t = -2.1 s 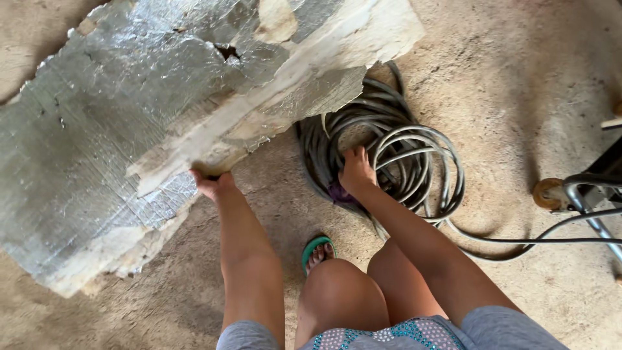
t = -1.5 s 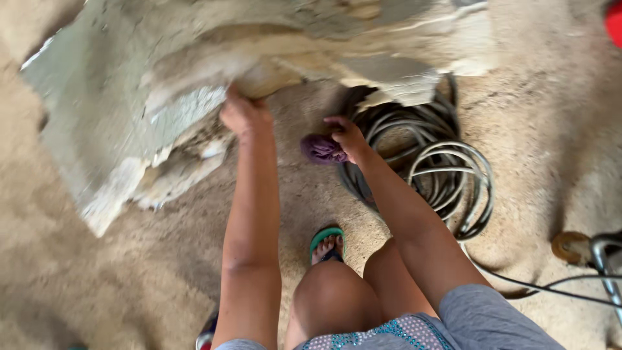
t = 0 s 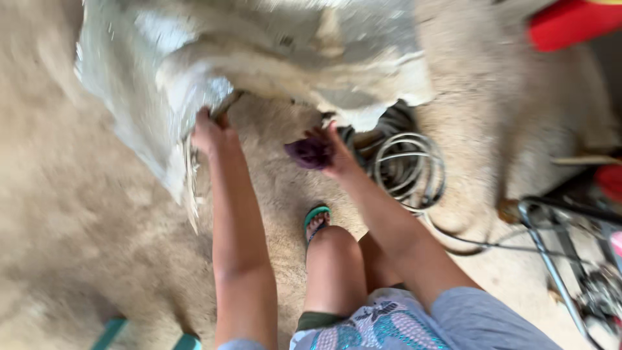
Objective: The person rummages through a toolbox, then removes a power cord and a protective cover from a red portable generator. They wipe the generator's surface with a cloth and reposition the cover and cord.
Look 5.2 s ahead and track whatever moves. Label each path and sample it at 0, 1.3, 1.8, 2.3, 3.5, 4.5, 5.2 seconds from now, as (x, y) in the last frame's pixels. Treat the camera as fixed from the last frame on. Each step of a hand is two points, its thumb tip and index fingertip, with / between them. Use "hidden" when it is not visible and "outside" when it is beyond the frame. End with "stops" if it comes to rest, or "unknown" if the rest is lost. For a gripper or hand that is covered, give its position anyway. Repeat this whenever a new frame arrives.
worn silver foil cover sheet: (248, 60) hidden outside outside outside outside outside
purple cloth: (309, 153) hidden outside hidden outside outside outside

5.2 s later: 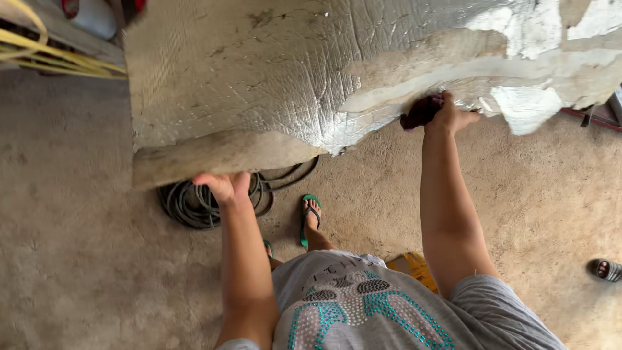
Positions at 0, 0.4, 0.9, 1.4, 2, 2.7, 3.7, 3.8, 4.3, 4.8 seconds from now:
worn silver foil cover sheet: (345, 73) (309, 60) (345, 77) outside stops
coiled gray power cord: (199, 202) (199, 202) (199, 202) (199, 202) (199, 202) (217, 189) (211, 184) (215, 187) (233, 213) (292, 259)
purple cloth: (421, 111) (417, 97) (407, 115) (346, 167) (272, 219) (224, 214) (223, 212) (230, 213) (254, 252) (346, 310)
left hand: (204, 170)/(215, 139) (173, 56)/(172, 51) (185, 101)/(186, 104) (174, 201)/(184, 199) (202, 244)/(204, 245) (200, 215)/(194, 226) (189, 207)/(196, 200) (193, 207)/(202, 199) (218, 230)/(234, 215) (281, 286)/(300, 270)
right hand: (445, 93)/(472, 107) (446, 80)/(464, 100) (427, 95)/(459, 103) (360, 149)/(365, 143) (261, 206)/(261, 200) (211, 203)/(225, 189) (201, 212)/(210, 190) (207, 213)/(215, 189) (236, 235)/(241, 225) (355, 280)/(353, 282)

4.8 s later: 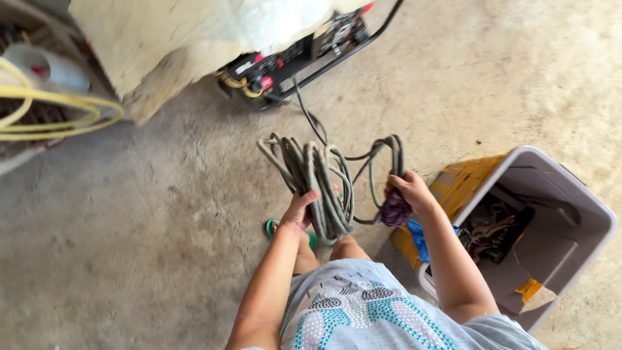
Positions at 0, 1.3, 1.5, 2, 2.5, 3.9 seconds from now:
coiled gray power cord: (321, 185) outside outside outside outside outside
purple cloth: (395, 209) outside outside outside outside (341, 179)
left hand: (315, 194)/(330, 184) outside outside outside outside (291, 130)/(300, 124)
right hand: (388, 178)/(389, 182) outside outside outside outside (331, 191)/(351, 186)

